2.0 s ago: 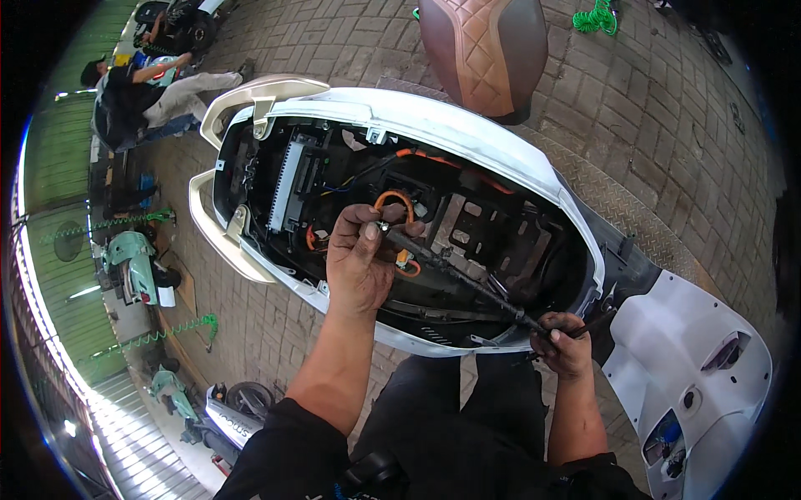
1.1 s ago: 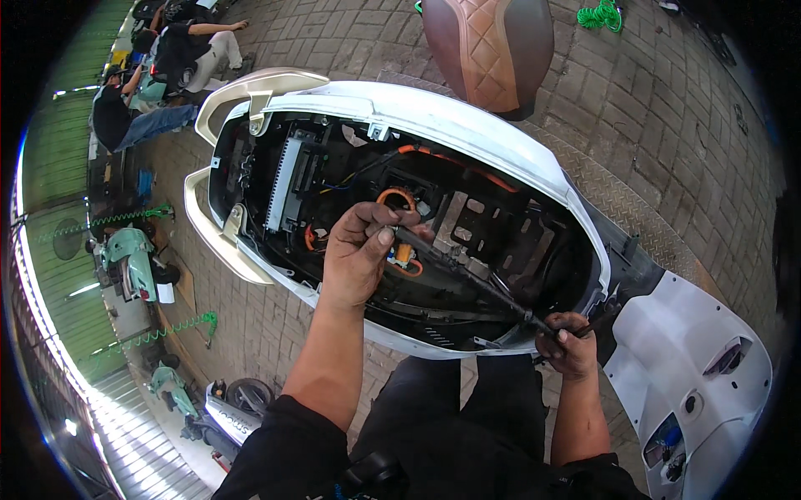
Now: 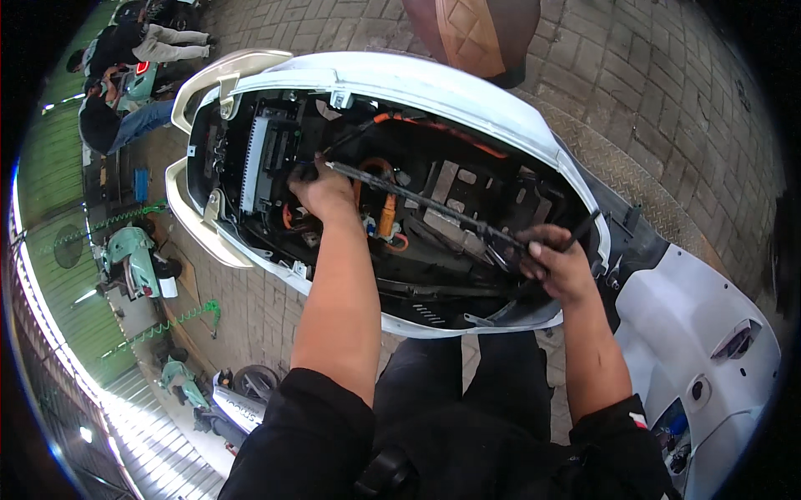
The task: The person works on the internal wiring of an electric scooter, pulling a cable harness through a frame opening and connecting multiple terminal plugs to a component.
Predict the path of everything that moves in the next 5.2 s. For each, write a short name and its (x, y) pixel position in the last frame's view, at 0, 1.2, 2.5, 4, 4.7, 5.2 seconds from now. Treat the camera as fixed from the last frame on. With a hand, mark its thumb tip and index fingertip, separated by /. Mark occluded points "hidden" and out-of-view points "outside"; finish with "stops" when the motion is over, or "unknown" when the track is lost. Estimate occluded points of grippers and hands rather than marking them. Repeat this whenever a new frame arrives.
black T-handle socket wrench: (434, 206) (403, 176) (381, 176) (378, 177) (392, 174) (386, 178)
left hand: (305, 157)/(296, 161) (311, 143)/(306, 140) (299, 154)/(296, 151) (426, 211)/(450, 191) (427, 205)/(445, 197) (426, 212)/(440, 199)
right hand: (528, 248)/(516, 236) (476, 201)/(469, 192) (444, 198)/(439, 191) (483, 227)/(482, 222) (500, 241)/(505, 235) (497, 234)/(511, 215)

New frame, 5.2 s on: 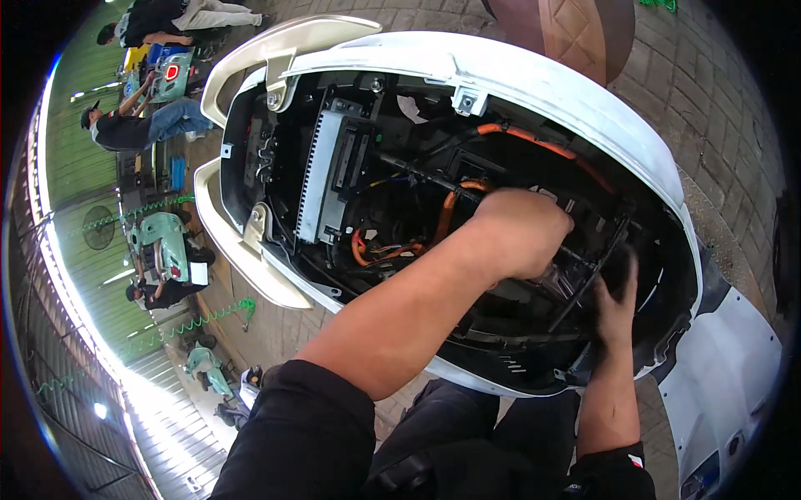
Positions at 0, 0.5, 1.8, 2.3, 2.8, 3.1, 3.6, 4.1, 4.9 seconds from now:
black T-handle socket wrench: (478, 199) (480, 199) (472, 197) (474, 195) (470, 195) (469, 192) (457, 183) (514, 228) (555, 268)
left hand: (534, 253)/(547, 236) (529, 256)/(545, 238) (541, 260)/(537, 242) (531, 257)/(536, 239) (526, 258)/(527, 240) (530, 260)/(532, 239) (530, 247)/(525, 224) (511, 250)/(504, 220) (526, 271)/(544, 250)
right hand: (593, 276)/(608, 254) (590, 278)/(594, 264) (588, 310)/(586, 266) (584, 274)/(588, 255) (612, 274)/(645, 249) (611, 262)/(622, 221) (597, 304)/(605, 255) (576, 268)/(562, 281) (579, 274)/(590, 245)

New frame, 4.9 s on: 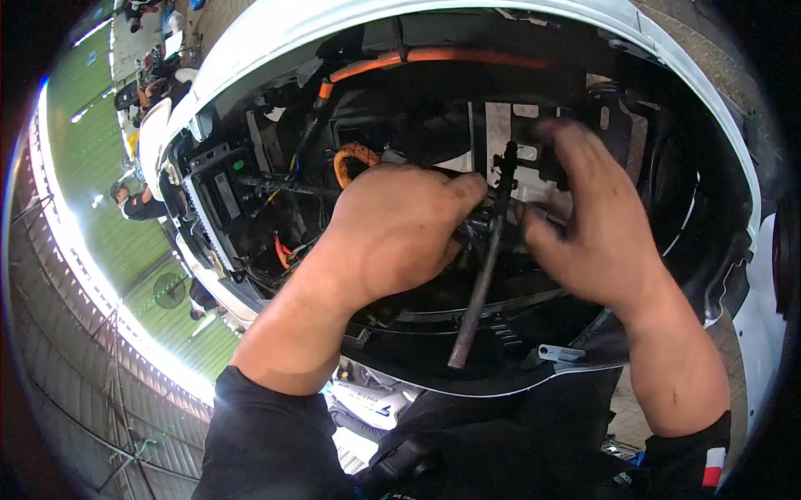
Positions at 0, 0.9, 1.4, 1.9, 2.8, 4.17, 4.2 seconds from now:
black T-handle socket wrench: (482, 215) (467, 193) (457, 192) (480, 191) hidden (443, 198) (442, 197)
left hand: (445, 229)/(463, 193) (433, 219)/(442, 164) (434, 210)/(434, 165) (436, 229)/(448, 180) (436, 247)/(458, 192) (436, 225)/(444, 170) (434, 225)/(441, 175)
right hand: (520, 212)/(529, 162) (516, 183)/(525, 178) (543, 202)/(530, 122) (532, 264)/(499, 192) (527, 246)/(493, 198) (512, 203)/(498, 175) (510, 206)/(495, 178)

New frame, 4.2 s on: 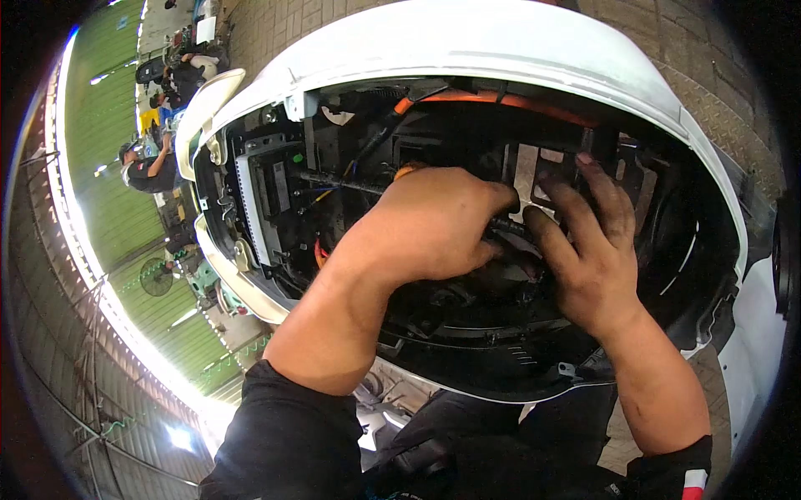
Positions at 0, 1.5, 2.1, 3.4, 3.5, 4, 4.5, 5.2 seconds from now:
black T-handle socket wrench: (503, 224) (604, 329) (653, 425) hidden hidden hidden hidden hidden
left hand: (489, 248)/(499, 204) (466, 269)/(466, 206) (400, 246)/(389, 217) (439, 338)/(412, 305) (441, 338)/(413, 305) (436, 333)/(411, 316) (442, 340)/(423, 319) (449, 362)/(468, 324)
right hand: (561, 238)/(554, 214) (695, 412)/(696, 414) (645, 481)/(634, 474) (679, 319)/(696, 301) (682, 314)/(699, 296) (660, 327)/(680, 311) (629, 362)/(641, 350) (596, 434)/(620, 420)

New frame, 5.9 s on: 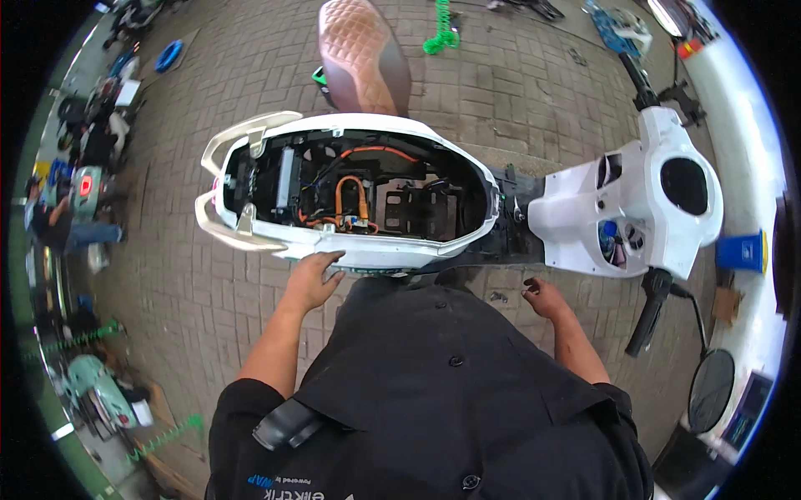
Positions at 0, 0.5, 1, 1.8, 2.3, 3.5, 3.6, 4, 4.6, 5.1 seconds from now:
black cable plug with orange tip: hidden hidden hidden hidden (357, 200) (299, 177) (298, 177) (297, 178) hidden hidden
left hand: (344, 276)/(344, 252) (306, 362)/(296, 350) (237, 390)/(231, 379) (285, 201)/(279, 174) (289, 160)/(279, 154) (275, 159)/(274, 161) (275, 160)/(274, 161) (278, 159)/(276, 160) (294, 159)/(278, 156) (293, 159)/(277, 155)
right hand: (524, 293)/(528, 284) (501, 256)/(509, 240) (408, 282)/(416, 269) (364, 224)/(367, 222) (345, 203)/(348, 203) (301, 176)/(301, 180) (300, 176)/(300, 180) (298, 174)/(301, 178) (354, 188)/(336, 202) (342, 233)/(349, 241)

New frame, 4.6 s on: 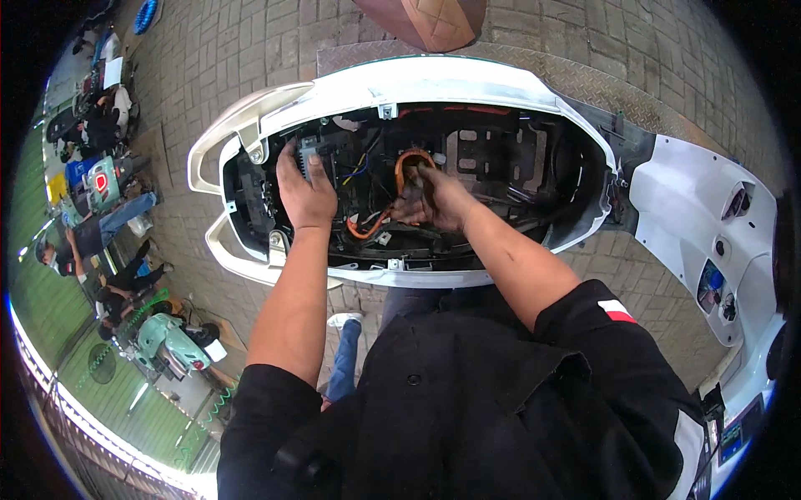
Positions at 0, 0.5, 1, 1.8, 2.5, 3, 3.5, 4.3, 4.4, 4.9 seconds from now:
orange-tipped terminal plug on wiring harness: hidden (411, 207) (404, 187) (331, 185) (333, 192) (330, 192) (341, 199) hidden hidden hidden
orange-tipped terminal plug on wiring harness: hidden hidden hidden (362, 175) (356, 178) (351, 175) (376, 180) (347, 172) stops
left hand: (316, 153)/(291, 142) (314, 152)/(290, 142) (315, 151)/(291, 141) (278, 165)/(290, 143) (291, 161)/(291, 146) (293, 161)/(290, 145) (293, 161)/(291, 145) (285, 159)/(295, 143) (285, 159)/(295, 144) (291, 156)/(296, 143)
right hand: (416, 161)/(393, 183) (404, 211)/(413, 210) (389, 203)/(384, 188) (338, 194)/(346, 179) (335, 195)/(347, 181) (328, 196)/(340, 183) (359, 197)/(371, 160) (342, 184)/(344, 163) (339, 186)/(340, 162) (344, 181)/(348, 166)

